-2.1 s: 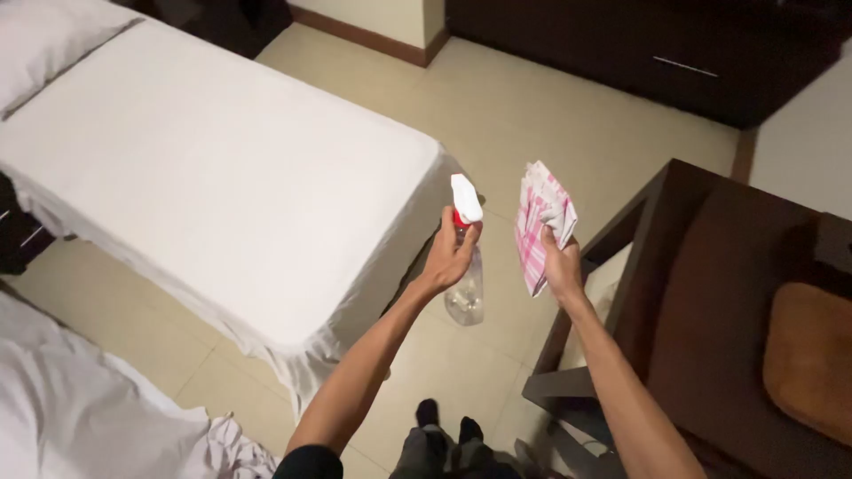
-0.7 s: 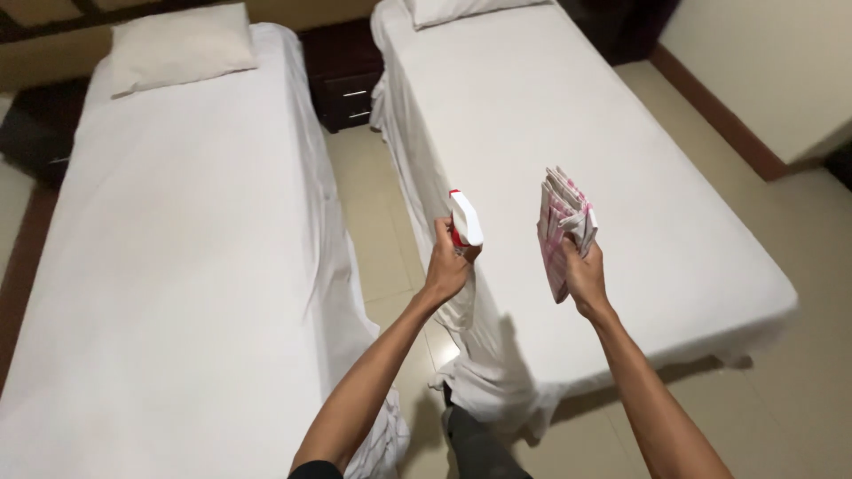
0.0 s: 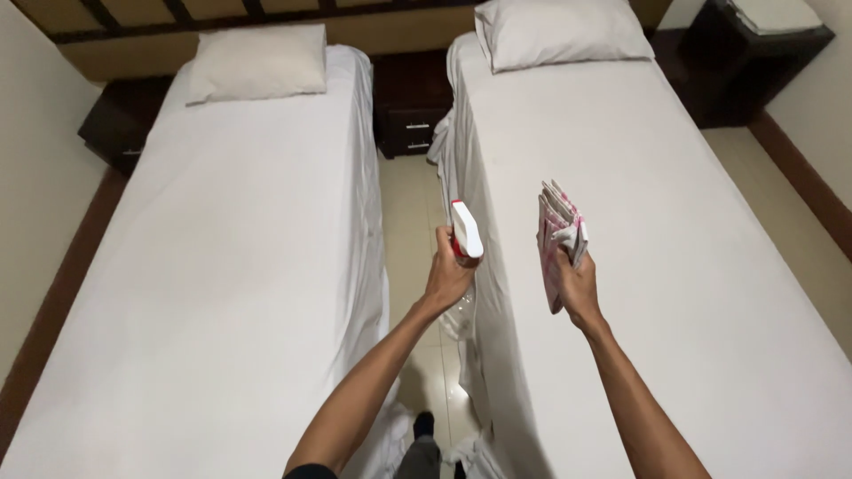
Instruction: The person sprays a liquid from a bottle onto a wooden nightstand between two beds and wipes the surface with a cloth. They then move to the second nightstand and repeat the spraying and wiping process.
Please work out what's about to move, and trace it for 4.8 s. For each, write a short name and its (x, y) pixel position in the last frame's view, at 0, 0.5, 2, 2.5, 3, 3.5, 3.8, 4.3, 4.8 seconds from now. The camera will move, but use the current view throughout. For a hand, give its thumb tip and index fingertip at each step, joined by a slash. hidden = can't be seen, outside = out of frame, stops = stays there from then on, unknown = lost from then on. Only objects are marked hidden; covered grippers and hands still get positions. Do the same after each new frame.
clear spray bottle with white and red trigger: (461, 270) (411, 176) (400, 77) (376, 55) (383, 50) (385, 45) (387, 57) (385, 77) (387, 83)
folded pink and white checked cloth: (560, 243) (500, 158) (473, 58) (454, 47) (453, 41) (450, 40) (440, 58) (433, 84) (433, 97)
left hand: (481, 252)/(457, 232) (428, 156)/(408, 145) (413, 58)/(398, 49) (390, 38)/(381, 37) (394, 35)/(385, 34) (395, 32)/(387, 33) (397, 44)/(391, 45) (392, 62)/(387, 65) (393, 65)/(387, 68)
right hand: (558, 250)/(554, 238) (496, 164)/(493, 157) (471, 55)/(470, 52) (450, 44)/(450, 47) (448, 37)/(449, 37) (444, 34)/(446, 34) (437, 59)/(439, 52) (431, 95)/(424, 78) (395, 81)/(402, 70)

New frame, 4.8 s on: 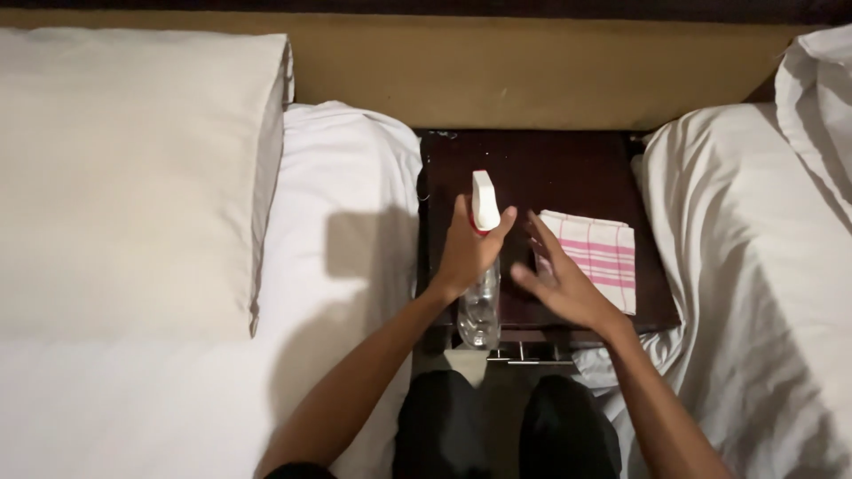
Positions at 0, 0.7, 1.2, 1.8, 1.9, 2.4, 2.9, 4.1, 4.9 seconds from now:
clear spray bottle with white and red trigger: (482, 261) (473, 271) (481, 276) (547, 277) (562, 282) (535, 298) (488, 309) (544, 302) (552, 315)
left hand: (512, 211)/(486, 206) (492, 231)/(467, 216) (513, 247)/(495, 222) (586, 249)/(566, 223) (607, 259)/(583, 232) (567, 263)/(550, 241) (509, 270)/(486, 256) (569, 264)/(541, 247) (582, 283)/(555, 252)
right hand: (514, 269)/(532, 215) (455, 229)/(457, 216) (481, 237)/(487, 221) (560, 234)/(564, 217) (579, 236)/(583, 221) (543, 250)/(546, 231) (480, 268)/(493, 244) (539, 259)/(542, 237) (548, 272)/(549, 248)

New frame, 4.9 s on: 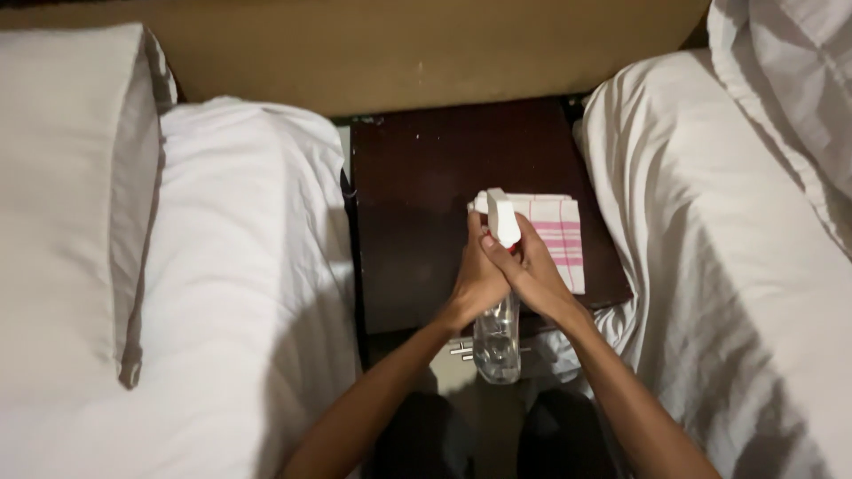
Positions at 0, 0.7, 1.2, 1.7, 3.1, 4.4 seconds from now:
clear spray bottle with white and red trigger: (498, 287) (432, 234) (383, 211) (383, 210) (482, 323) (437, 257)
left hand: (527, 248)/(496, 218) (458, 206)/(424, 171) (405, 189)/(376, 157) (403, 191)/(376, 155) (510, 306)/(478, 262) (467, 283)/(423, 237)
right hand: (484, 241)/(489, 215) (415, 216)/(423, 175) (364, 208)/(369, 151) (365, 206)/(369, 158) (475, 320)/(485, 269) (439, 307)/(451, 252)

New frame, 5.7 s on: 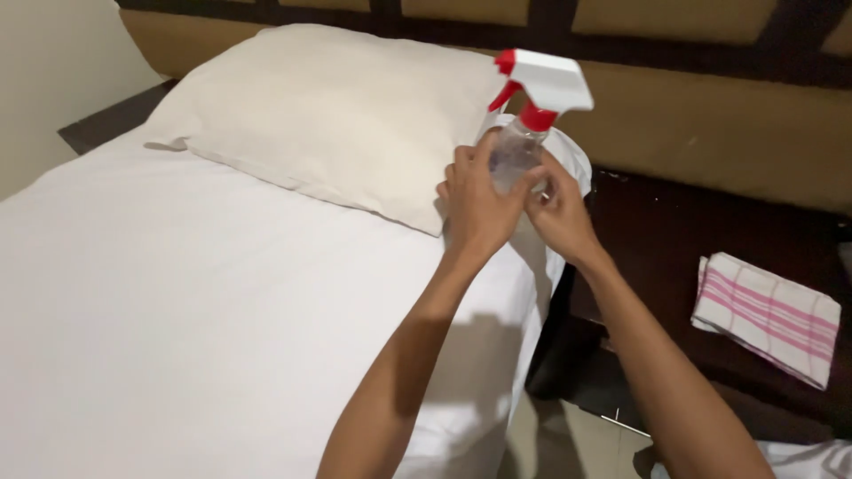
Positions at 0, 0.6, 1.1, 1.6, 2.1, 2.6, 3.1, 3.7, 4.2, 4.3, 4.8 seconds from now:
clear spray bottle with white and red trigger: (522, 144) (496, 151) (493, 146) (496, 166) stops
folded pink and white checked cloth: (768, 317) (768, 317) (768, 317) (768, 317) (779, 302) (696, 263) (645, 238) (635, 203) (639, 203) (633, 201) (644, 220)
left hand: (544, 174)/(502, 133) (504, 179)/(464, 142) (505, 185)/(471, 147) (592, 270)/(609, 234) (732, 340)/(753, 304) (672, 280)/(672, 253) (630, 241)/(630, 216) (626, 216)/(621, 185) (633, 235)/(623, 207) (631, 237)/(619, 207) (633, 254)/(628, 233)
right hand: (525, 192)/(526, 145) (495, 194)/(514, 143) (506, 204)/(532, 144) (610, 257)/(647, 202) (750, 332)/(777, 299) (680, 283)/(693, 251) (642, 246)/(650, 219) (630, 221)/(633, 192) (646, 243)/(644, 212) (651, 244)/(639, 213) (666, 262)/(651, 241)

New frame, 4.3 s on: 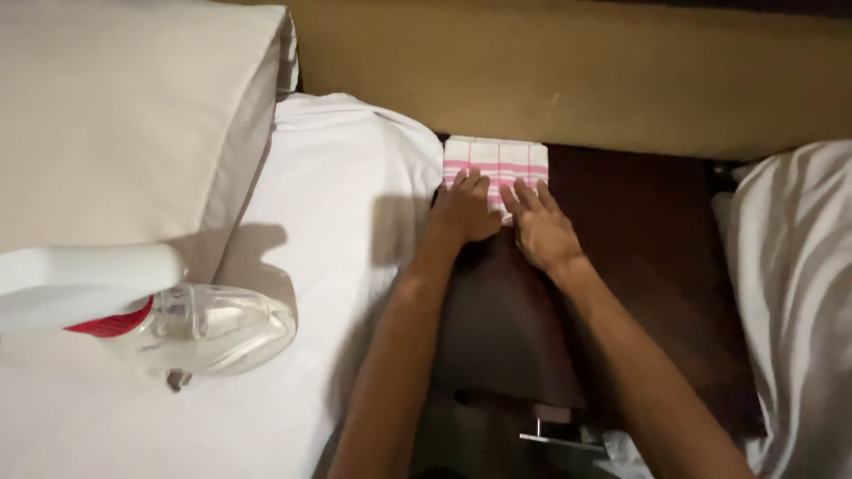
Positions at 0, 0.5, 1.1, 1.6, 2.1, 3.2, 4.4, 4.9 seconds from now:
folded pink and white checked cloth: (494, 178) (501, 215) (499, 241) (510, 233) (530, 194) (584, 221) (598, 231) (623, 201)
left hand: (500, 217)/(485, 177) (496, 252)/(492, 221) (503, 241)/(494, 230) (515, 221)/(500, 183) (538, 181)/(521, 147) (596, 208)/(571, 175) (612, 219)/(590, 188) (639, 186)/(617, 159)
right hand: (521, 223)/(505, 188) (531, 260)/(515, 234) (525, 235)/(526, 202) (519, 226)/(523, 189) (538, 183)/(541, 153) (596, 212)/(598, 182) (612, 224)/(614, 193) (632, 194)/(634, 167)

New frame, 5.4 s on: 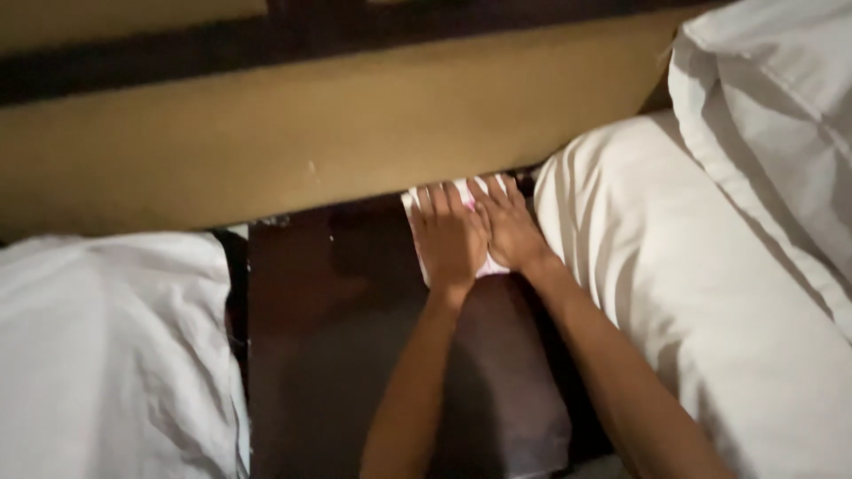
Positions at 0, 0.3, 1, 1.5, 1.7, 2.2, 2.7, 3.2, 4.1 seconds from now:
folded pink and white checked cloth: (465, 229) (467, 232) (379, 302) (303, 348) (345, 344) (497, 331) (402, 346) (306, 379) (476, 361)
left hand: (476, 210)/(445, 183) (473, 215)/(449, 184) (379, 294)/(353, 261) (309, 344)/(276, 313) (354, 336)/(323, 304) (511, 322)/(494, 282) (399, 336)/(384, 307) (303, 376)/(279, 341) (490, 358)/(470, 315)
right hand: (477, 211)/(471, 182) (478, 213)/(477, 184) (384, 291)/(382, 253) (312, 340)/(298, 308) (359, 337)/(345, 299) (514, 323)/(508, 286) (410, 331)/(407, 293) (312, 371)/(295, 329) (491, 353)/(483, 312)

